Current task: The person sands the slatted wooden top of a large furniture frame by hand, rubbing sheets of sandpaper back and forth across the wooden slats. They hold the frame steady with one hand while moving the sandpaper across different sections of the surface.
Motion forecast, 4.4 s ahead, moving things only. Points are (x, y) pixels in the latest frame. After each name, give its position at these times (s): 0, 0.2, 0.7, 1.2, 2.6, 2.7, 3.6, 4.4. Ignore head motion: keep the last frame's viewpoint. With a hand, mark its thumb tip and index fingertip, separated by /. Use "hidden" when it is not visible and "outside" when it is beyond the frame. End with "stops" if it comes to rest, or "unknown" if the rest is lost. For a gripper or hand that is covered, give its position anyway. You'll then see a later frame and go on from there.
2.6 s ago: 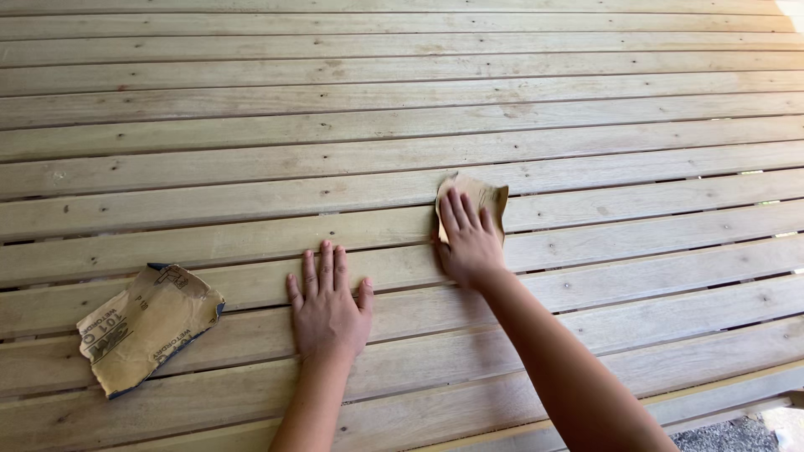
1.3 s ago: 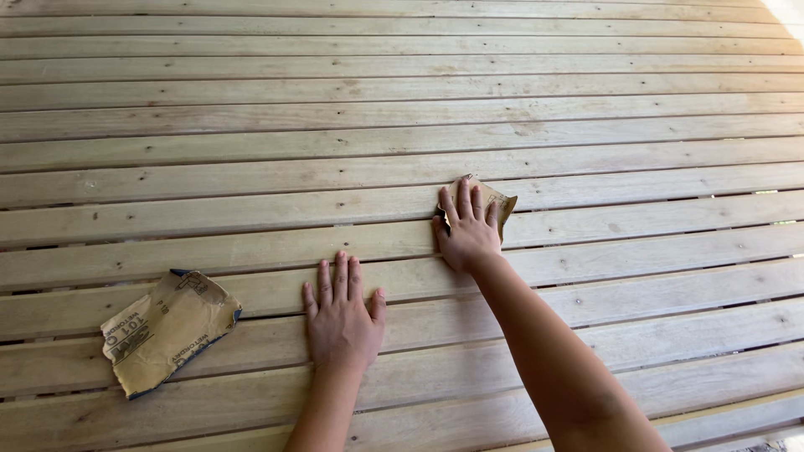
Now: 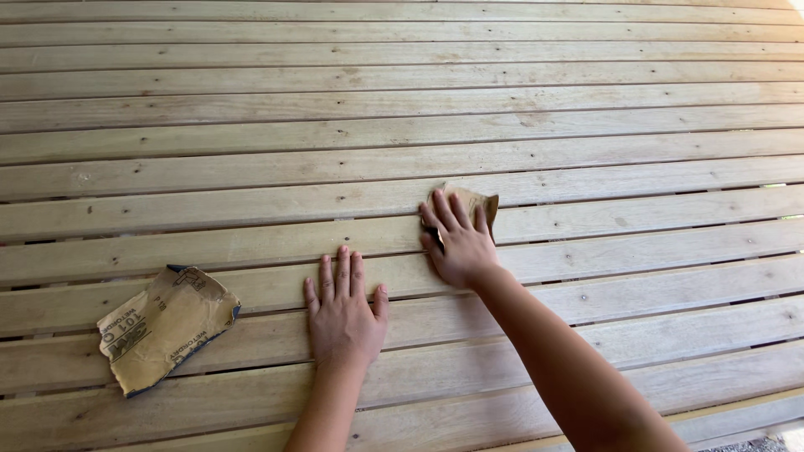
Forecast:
curled tan sandpaper sheet: (461, 217) (455, 231) (458, 220) (453, 326) (438, 337) (433, 285) (411, 206) (398, 218)
left hand: (382, 284)/(353, 250) (380, 282)/(354, 248) (351, 304)/(321, 268) (353, 304)/(323, 266) (359, 304)/(330, 267) (360, 304)/(331, 267) (337, 303)/(310, 266) (342, 302)/(314, 264)
right hand: (424, 238)/(425, 204) (419, 264)/(422, 212) (419, 235)/(429, 199) (426, 362)/(410, 315) (407, 379)/(399, 323) (399, 316)/(401, 266) (370, 221)/(382, 181) (359, 248)/(366, 199)

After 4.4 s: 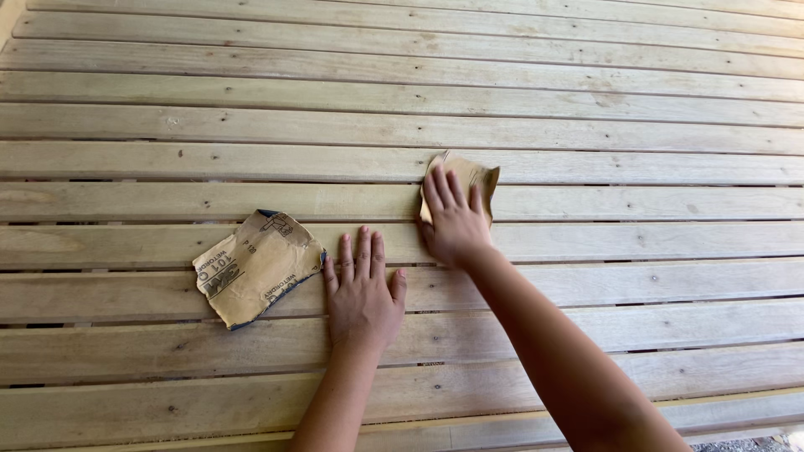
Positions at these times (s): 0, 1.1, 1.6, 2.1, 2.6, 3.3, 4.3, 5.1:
curled tan sandpaper sheet: (459, 191) (472, 254) (466, 310) (470, 183) (472, 223) (471, 240) (436, 214) (444, 202)
left hand: (402, 268)/(374, 229) (405, 272)/(378, 232) (405, 270)/(377, 230) (407, 266)/(379, 227) (407, 272)/(381, 231) (409, 273)/(381, 232) (389, 244)/(365, 207) (382, 238)/(358, 203)
right hand: (417, 217)/(427, 170) (435, 279)/(440, 234) (442, 362)/(436, 295) (425, 197)/(441, 157) (434, 242)/(439, 203) (432, 262)/(437, 218) (395, 231)/(420, 191) (418, 230)/(433, 191)

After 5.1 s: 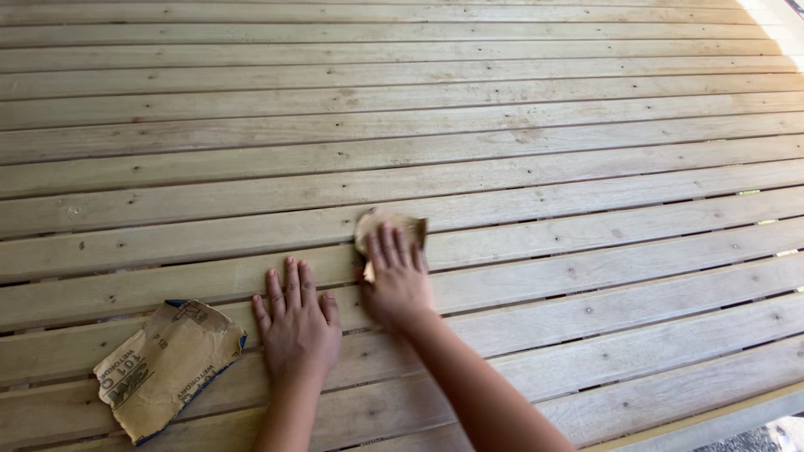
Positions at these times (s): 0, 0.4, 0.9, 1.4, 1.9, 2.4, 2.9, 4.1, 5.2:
curled tan sandpaper sheet: (391, 245) (529, 242) (475, 232) (504, 228) (528, 225) (480, 232) (433, 239) (504, 228) (451, 236)
right hand: (368, 277)/(378, 235) (526, 278)/(515, 257) (495, 270)/(486, 255) (498, 261)/(493, 249) (507, 256)/(503, 246) (482, 264)/(478, 254) (431, 279)/(424, 271) (506, 262)/(504, 252) (450, 274)/(442, 264)

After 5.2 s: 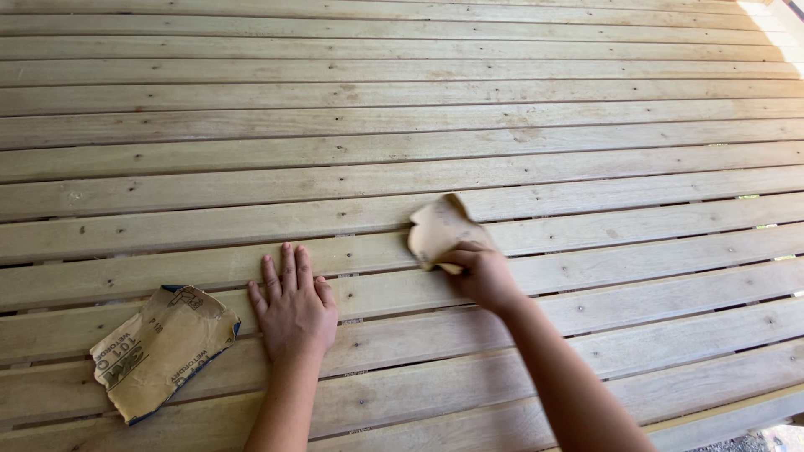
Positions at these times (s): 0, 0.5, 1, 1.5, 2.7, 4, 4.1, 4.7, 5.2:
curled tan sandpaper sheet: (447, 234) (535, 224) (365, 241) (479, 229) (445, 264) (388, 273) (365, 274) (457, 205) (501, 196)
left hand: (318, 278)/(297, 245) (314, 278)/(294, 244) (314, 277)/(294, 244) (314, 278)/(294, 245) (315, 284)/(301, 250) (320, 286)/(305, 254) (320, 287)/(305, 255) (345, 261)/(320, 229) (333, 254)/(315, 221)
right hand: (446, 271)/(438, 261) (541, 256)/(535, 243) (366, 284)/(359, 278) (467, 263)/(467, 255) (438, 302)/(432, 297) (380, 317)/(375, 314) (357, 322)/(351, 318) (443, 236)/(441, 231) (499, 225)/(501, 217)

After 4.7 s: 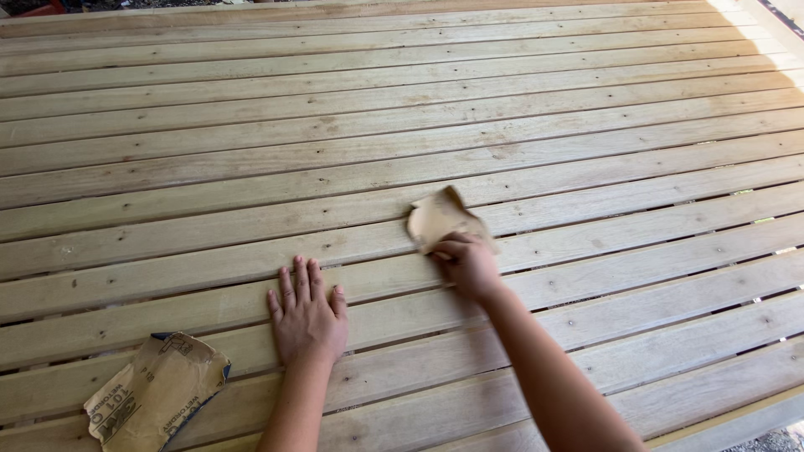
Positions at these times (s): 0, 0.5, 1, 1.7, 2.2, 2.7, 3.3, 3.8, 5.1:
curled tan sandpaper sheet: (446, 222) (488, 211) (340, 243) (351, 241) (527, 210) (342, 242) (494, 235) (497, 204) (508, 241)
left hand: (338, 288)/(311, 257) (325, 282)/(306, 250) (316, 274)/(293, 244) (328, 276)/(302, 250) (319, 273)/(288, 249) (316, 263)/(287, 239) (319, 262)/(289, 238) (327, 268)/(299, 243) (331, 255)/(297, 233)
right hand: (434, 254)/(432, 250) (489, 239)/(491, 231) (327, 281)/(321, 276) (344, 281)/(338, 276) (526, 242)/(524, 235) (335, 284)/(328, 280) (472, 271)/(473, 228) (459, 213)/(460, 185) (470, 262)/(462, 228)

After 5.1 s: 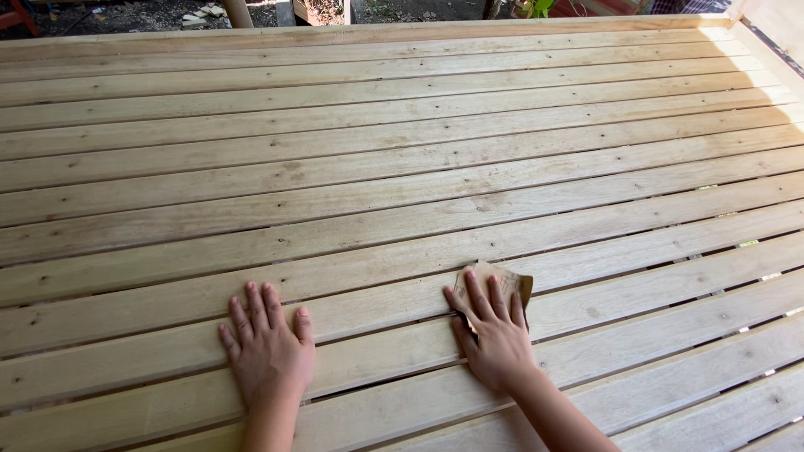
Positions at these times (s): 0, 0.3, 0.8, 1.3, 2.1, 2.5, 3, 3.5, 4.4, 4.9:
curled tan sandpaper sheet: (494, 298) (477, 229) (463, 221) (462, 231) (480, 204) (521, 280) (522, 279) (517, 205) (472, 303) (462, 214)
left hand: (300, 311)/(261, 285) (298, 301)/(261, 274) (295, 300)/(258, 274) (297, 306)/(262, 279) (306, 293)/(270, 266) (304, 294)/(268, 268) (302, 292)/(266, 265) (303, 293)/(268, 265) stops
right hand: (452, 319)/(444, 282) (439, 245)/(442, 208) (432, 240)/(431, 207) (432, 248)/(440, 216) (441, 208)/(443, 182) (497, 305)/(509, 270) (494, 307)/(500, 267) (482, 210)/(489, 182) (468, 354)/(445, 302) (433, 238)/(436, 200)

